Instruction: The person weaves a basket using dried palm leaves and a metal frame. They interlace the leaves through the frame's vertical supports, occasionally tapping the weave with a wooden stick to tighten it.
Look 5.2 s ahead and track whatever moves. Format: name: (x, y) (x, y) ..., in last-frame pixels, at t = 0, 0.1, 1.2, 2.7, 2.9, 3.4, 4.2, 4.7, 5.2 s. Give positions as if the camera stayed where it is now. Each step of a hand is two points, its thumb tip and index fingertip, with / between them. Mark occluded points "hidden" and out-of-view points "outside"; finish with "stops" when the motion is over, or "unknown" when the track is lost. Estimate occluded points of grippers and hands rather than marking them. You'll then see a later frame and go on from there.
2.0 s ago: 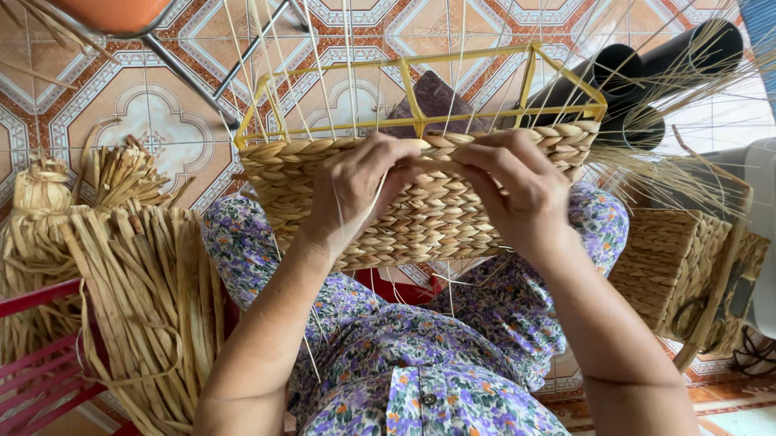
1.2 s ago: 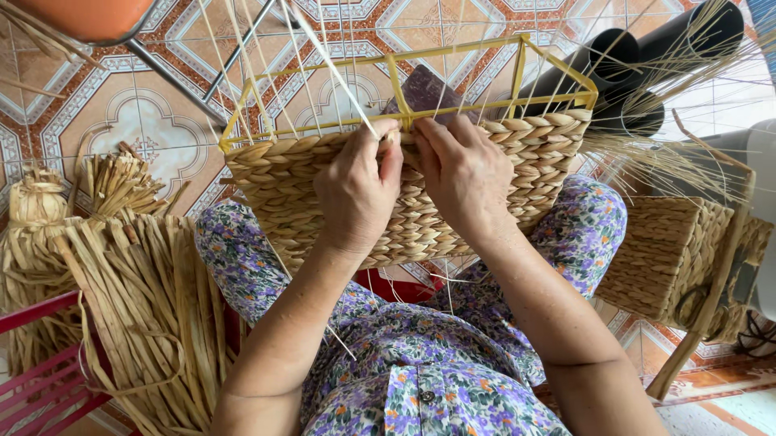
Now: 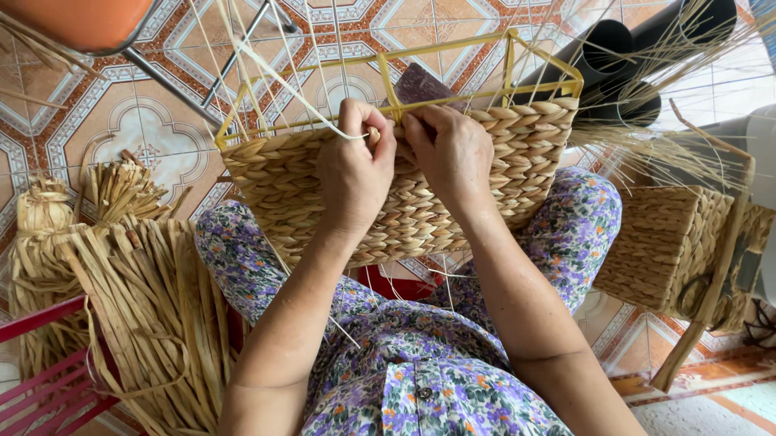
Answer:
dried palm leaf strip: hidden hidden hidden hidden hidden hidden (118, 322) outside (197, 300)
left hand: (389, 127)/(376, 129) (389, 125)/(375, 128) (366, 134)/(366, 123) (421, 142)/(433, 132) (404, 128)/(413, 107) (57, 285)/(39, 282) (134, 283)/(128, 284) outside outside
right hand: (408, 120)/(414, 116) (410, 124)/(413, 119) (463, 141)/(487, 146) (480, 139)/(500, 128) (495, 140)/(506, 130) (559, 180)/(555, 182) (521, 202)/(513, 200) (514, 203)/(514, 198) (460, 225)/(455, 213)

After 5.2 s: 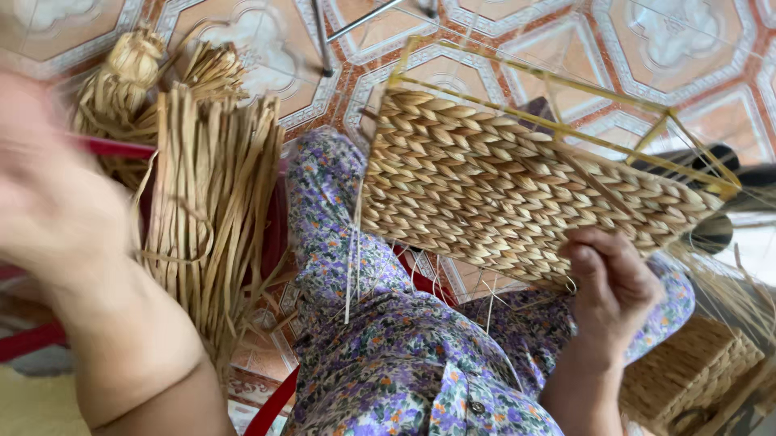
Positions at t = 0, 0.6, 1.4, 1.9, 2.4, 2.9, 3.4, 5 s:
woven basket with yellow metal frame: (527, 182) (502, 179) (496, 181) (498, 183) (495, 183) (490, 184) (491, 184) (502, 179)
dried palm leaf strip: (340, 213) outside (669, 255) (673, 265) (669, 277) (664, 283) (577, 256) (571, 251)
left hand: (47, 90)/(49, 83) (536, 178)/(540, 158) (534, 165)/(541, 159) (554, 150)/(557, 148) (561, 149)/(559, 141) (561, 149)/(568, 149) (562, 155)/(570, 149) (197, 177)/(192, 177)
right hand: (580, 243)/(583, 230) outside (574, 166)/(583, 145) (591, 170)/(616, 160) (584, 218)/(598, 198) (608, 187)/(623, 164) (597, 162)/(602, 141) (647, 238)/(642, 235)

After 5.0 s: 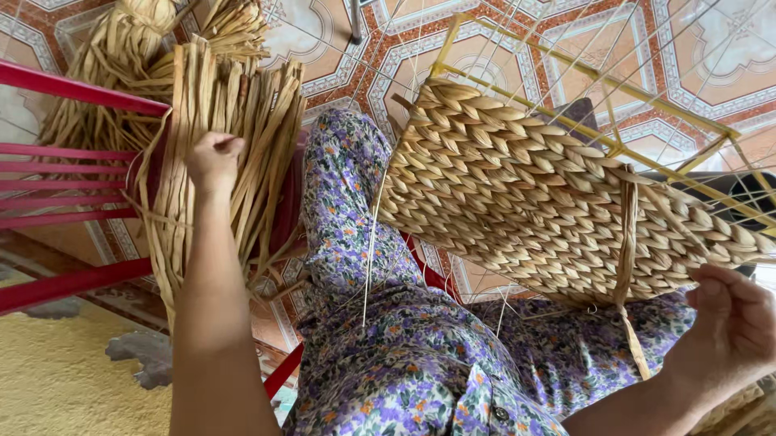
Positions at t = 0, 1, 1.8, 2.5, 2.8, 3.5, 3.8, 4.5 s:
woven basket with yellow metal frame: (558, 188) (558, 188) (519, 185) (531, 185) stops
dried palm leaf strip: (623, 279) (652, 245) (629, 301) (616, 295) (613, 287) (646, 404) (734, 218) (720, 287)
dried palm leaf strip: (204, 151) hidden outside outside outside outside (773, 324) (703, 275)
left hand: (239, 142)/(234, 142) (296, 91)/(304, 82) (641, 179)/(656, 170) (626, 198)/(638, 196) (628, 180)/(638, 177) (669, 208)/(671, 198) (641, 188)/(650, 181) (656, 199)/(675, 191)
right hand: (715, 279)/(709, 275) (676, 302)/(687, 273) outside (653, 192)/(667, 178) (653, 193)/(683, 186) (693, 233)/(704, 218) (696, 235)/(729, 205) outside

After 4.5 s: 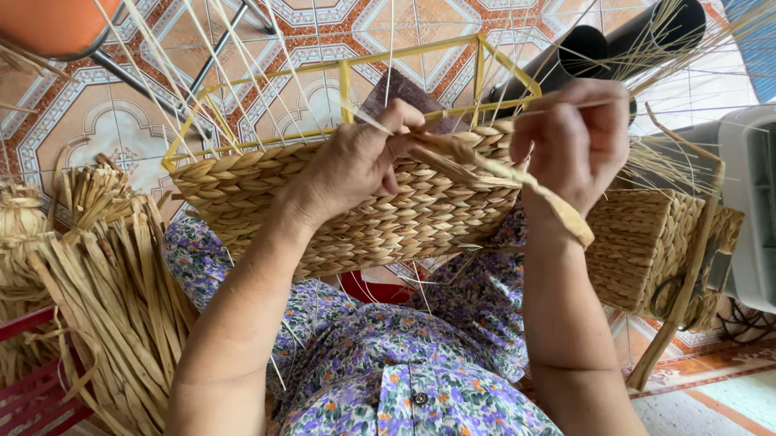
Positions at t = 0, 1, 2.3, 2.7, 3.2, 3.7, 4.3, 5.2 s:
dried palm leaf strip: (515, 176) (522, 314) (558, 228) (560, 214) (563, 197) (548, 194) (531, 191) (525, 196)
dried palm leaf strip: (485, 179) (580, 166) (558, 173) (526, 114) (534, 76) (553, 170) (570, 185) (563, 237)
left hand: (414, 145)/(418, 132) (435, 151)/(442, 139) (425, 120)/(422, 108) (445, 115)/(433, 122) (417, 146)/(439, 119) (444, 132)/(444, 121) (443, 128)/(436, 127) (433, 115)/(440, 103)
right hand: (543, 112)/(534, 111) (449, 156)/(462, 108) (446, 155)/(451, 145) (521, 178)/(541, 147) (453, 115)/(466, 80) (603, 61)/(596, 61) (659, 156)/(617, 182) (516, 145)/(544, 137)

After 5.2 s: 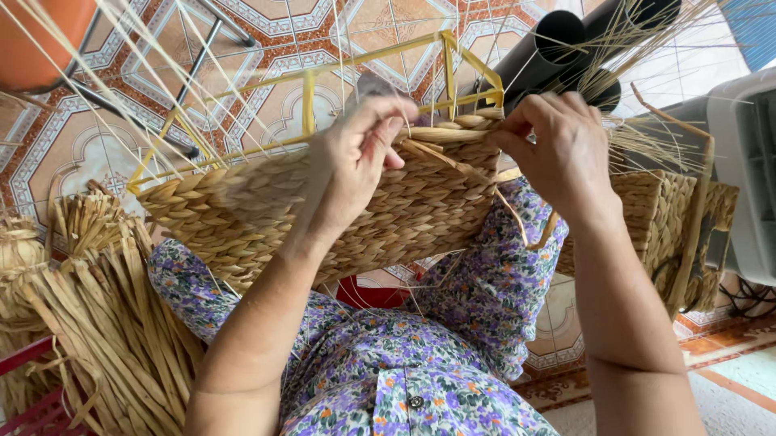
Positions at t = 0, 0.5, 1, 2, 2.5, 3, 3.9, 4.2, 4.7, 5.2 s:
dried palm leaf strip: (497, 194) (511, 139) (607, 86) (456, 120) (497, 163) (543, 210) (520, 244) (531, 236) (534, 228) (577, 73)
dried palm leaf strip: (548, 228) (564, 183) (561, 178) (498, 210) (501, 210) (511, 162) (567, 56) (623, 74) (522, 102) (494, 131)
left hand: (395, 120)/(401, 107) (408, 136)/(408, 127) (414, 121)/(406, 120) (422, 115)/(421, 114) (400, 111)/(401, 99) (426, 142)/(423, 114) (438, 118)/(432, 122) (456, 132)/(460, 123) (431, 133)/(417, 113) (462, 113)/(450, 110)
right hand: (490, 140)/(517, 129) (442, 157)/(439, 143) (657, 132)/(665, 102) (485, 168)/(482, 140) (502, 128)/(514, 113) (558, 180)/(546, 155) (543, 110)/(519, 121) (518, 142)/(525, 91) (516, 146)/(523, 138) (581, 157)/(587, 145)

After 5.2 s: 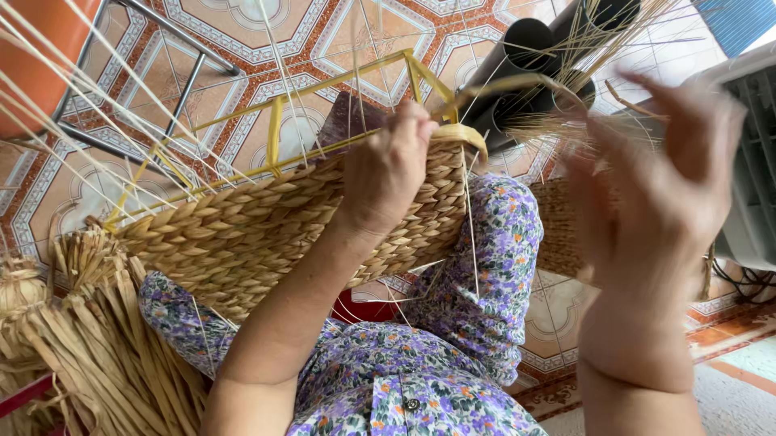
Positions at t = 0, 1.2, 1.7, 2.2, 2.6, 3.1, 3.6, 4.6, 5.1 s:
dried palm leaf strip: (533, 81) (552, 237) (493, 134) (542, 209) (553, 209) (530, 166) stops
dried palm leaf strip: (473, 137) (462, 148) (463, 149) (578, 136) (620, 152) (608, 241) (499, 80) (463, 99) (491, 60)
left hand: (437, 122)/(424, 121) (433, 114)/(440, 116) (440, 117)/(432, 98) (451, 132)/(443, 106) (444, 146)/(447, 136) (441, 159)/(447, 145) (438, 160)/(437, 152) (444, 151)/(428, 143) (429, 129)/(418, 107)
right hand: (544, 164)/(547, 153) (481, 134)/(475, 129) (476, 170)/(480, 152) (680, 141)/(662, 137) (677, 93)/(655, 79) (615, 182)/(611, 157) (457, 106)/(442, 90) (493, 69)/(499, 80) (480, 64)/(474, 74)

